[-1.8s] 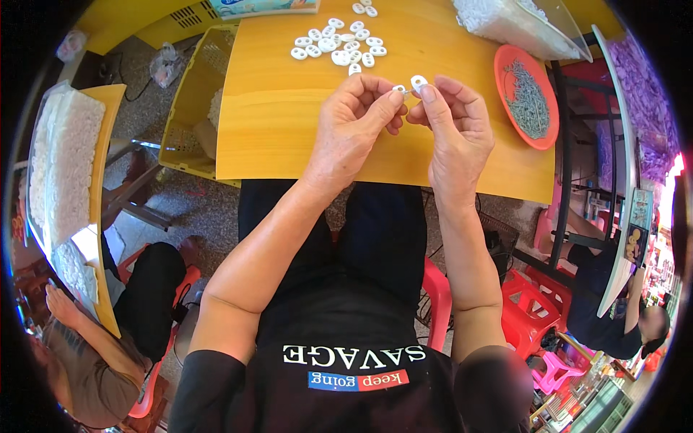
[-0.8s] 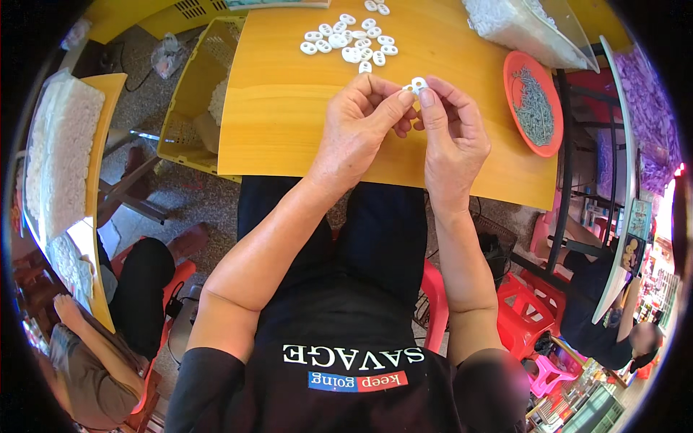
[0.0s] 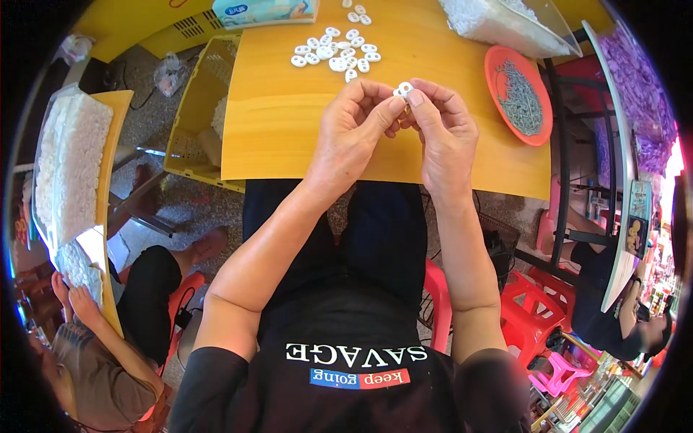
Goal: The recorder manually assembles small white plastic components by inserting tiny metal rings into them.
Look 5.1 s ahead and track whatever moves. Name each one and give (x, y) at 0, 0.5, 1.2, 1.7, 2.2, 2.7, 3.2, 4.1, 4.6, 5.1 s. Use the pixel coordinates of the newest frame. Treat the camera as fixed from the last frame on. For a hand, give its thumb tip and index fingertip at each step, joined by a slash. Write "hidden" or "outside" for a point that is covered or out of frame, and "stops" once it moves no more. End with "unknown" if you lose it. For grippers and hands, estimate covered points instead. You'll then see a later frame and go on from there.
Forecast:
small white plastic insert with spring: (397, 92) (385, 117) (329, 105) hidden hidden hidden hidden hidden hidden hidden
white oval plastic shell: (405, 89) (387, 114) (329, 101) hidden hidden hidden hidden hidden hidden hidden
left hand: (398, 100)/(396, 96) (387, 121)/(407, 114) (334, 107)/(349, 94) (216, 84)/(209, 66) (338, 61)/(346, 40) outside outside outside outside unknown
right hand: (417, 94)/(414, 84) (408, 122)/(411, 80) (366, 115)/(364, 71) (336, 70)/(340, 33) (392, 46)/(389, 15) outside outside outside outside unknown

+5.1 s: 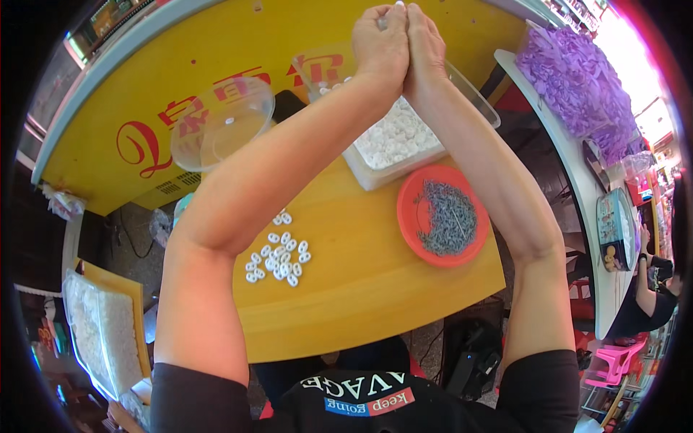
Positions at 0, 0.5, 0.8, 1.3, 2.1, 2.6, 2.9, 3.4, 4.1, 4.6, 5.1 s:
handful of white plastic pieces: (392, 19) (299, 395) (332, 307) (319, 279) (337, 304) (324, 305) stops
clear bin of white plastic pieces: (392, 128) (392, 128) (392, 128) (392, 128) (392, 128) (392, 128) (392, 128) (392, 128) (392, 128) (392, 128) (402, 112)
left hand: (400, 1)/(403, 8) (346, 147)/(343, 134) (351, 212)/(350, 200) (347, 201)/(346, 198) (349, 187)/(351, 185) (324, 189)/(329, 186) (331, 165)/(332, 160) (353, 165)/(348, 158) (335, 168)/(340, 165) (329, 182)/(347, 178) (376, 204)/(393, 193)
right hand: (414, 7)/(399, 5) (374, 132)/(348, 126) (367, 204)/(356, 193) (361, 193)/(353, 189) (360, 189)/(354, 181) (333, 207)/(330, 204) (326, 220)/(322, 217) (372, 194)/(368, 190) (368, 193)/(367, 195) (406, 171)/(413, 148) (384, 138)/(392, 127)

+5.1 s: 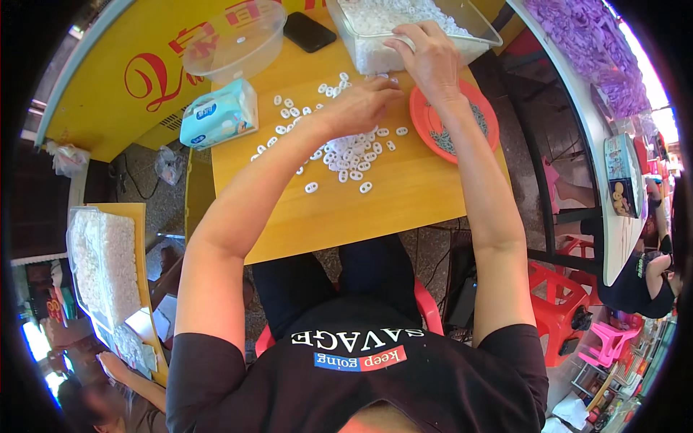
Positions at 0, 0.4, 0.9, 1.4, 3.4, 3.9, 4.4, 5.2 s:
clear bin of white plastic pieces: (409, 25) (410, 19) (408, 16) (407, 17) (388, 80) stops
left hand: (384, 104)/(401, 96) (395, 108)/(397, 95) (397, 105)/(384, 83) (385, 108)/(374, 89) (288, 187)/(294, 176) (296, 185)/(296, 172) (307, 178)/(304, 167) (297, 170)/(298, 160)

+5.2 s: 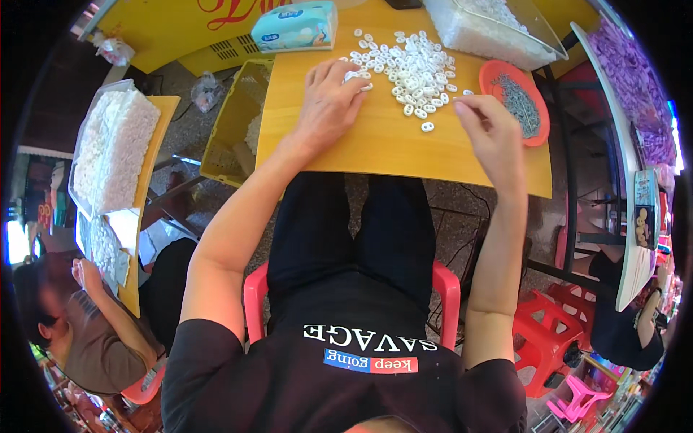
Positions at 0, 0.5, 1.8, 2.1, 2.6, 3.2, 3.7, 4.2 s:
small white plastic insert: hidden hidden (411, 104) (408, 101) (401, 104) (401, 128) (416, 125) (419, 143)
left hand: (363, 92)/(367, 83) (388, 130)/(390, 124) (386, 128)/(391, 122) (386, 126)/(390, 120) (398, 115)/(395, 106) (396, 129)/(395, 126) (412, 128)/(413, 124) (414, 144)/(415, 141)
right hand: (460, 110)/(460, 107) (433, 129)/(440, 123) (402, 102)/(405, 99) (408, 96)/(410, 97) (410, 107)/(405, 111) (411, 133)/(417, 131) (427, 134)/(432, 132) (467, 137)/(469, 133)

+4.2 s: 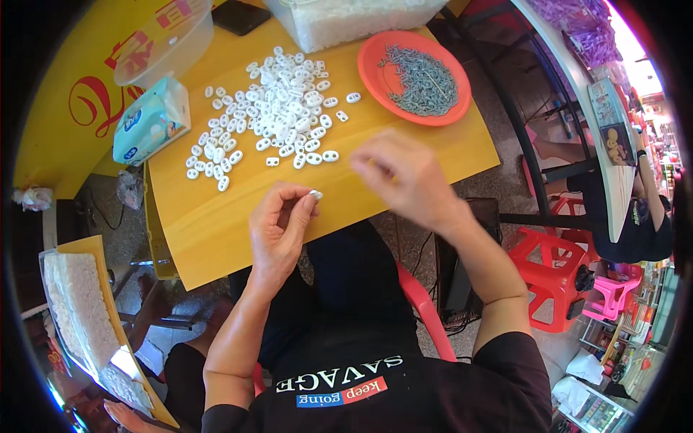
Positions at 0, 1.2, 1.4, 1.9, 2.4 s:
red plate of metal springs: (414, 78) (414, 78) (414, 78) (414, 78) (428, 82)
wooden toothpick: hidden (441, 77) (413, 139) (412, 158) (412, 158)
right hand: (366, 160)/(367, 153) (450, 86)/(450, 84) (427, 142)/(429, 137) (469, 96)/(476, 91) (473, 90)/(471, 88)

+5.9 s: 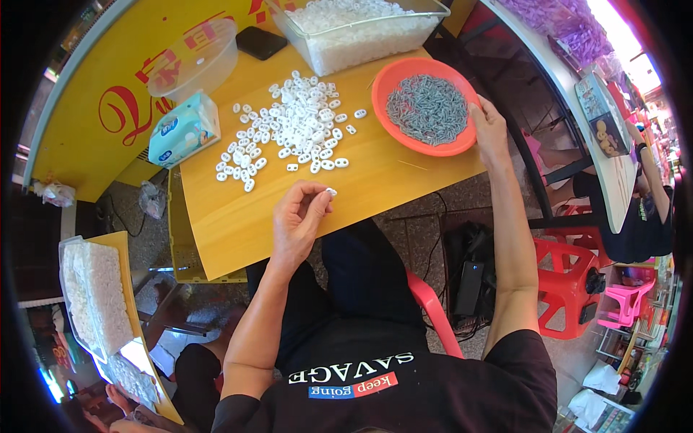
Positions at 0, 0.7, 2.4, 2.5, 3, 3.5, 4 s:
small white plastic insert: (330, 192) (329, 191) (328, 195) (328, 194) (328, 192) (325, 191) (314, 187)
tiny metal spring: hidden hidden hidden hidden (397, 120) (409, 103) (407, 105)
left hand: (327, 195)/(328, 192) (322, 194)/(325, 190) (321, 198)/(323, 192) (321, 197)/(323, 192) (321, 196)/(322, 189) (318, 193)/(321, 189) (306, 188)/(311, 186)
right hand: (471, 102)/(468, 93) (464, 103)/(462, 96) (405, 118)/(407, 114) (407, 116)/(409, 112) (405, 120)/(406, 115) (414, 104)/(415, 102) (414, 102)/(403, 98)

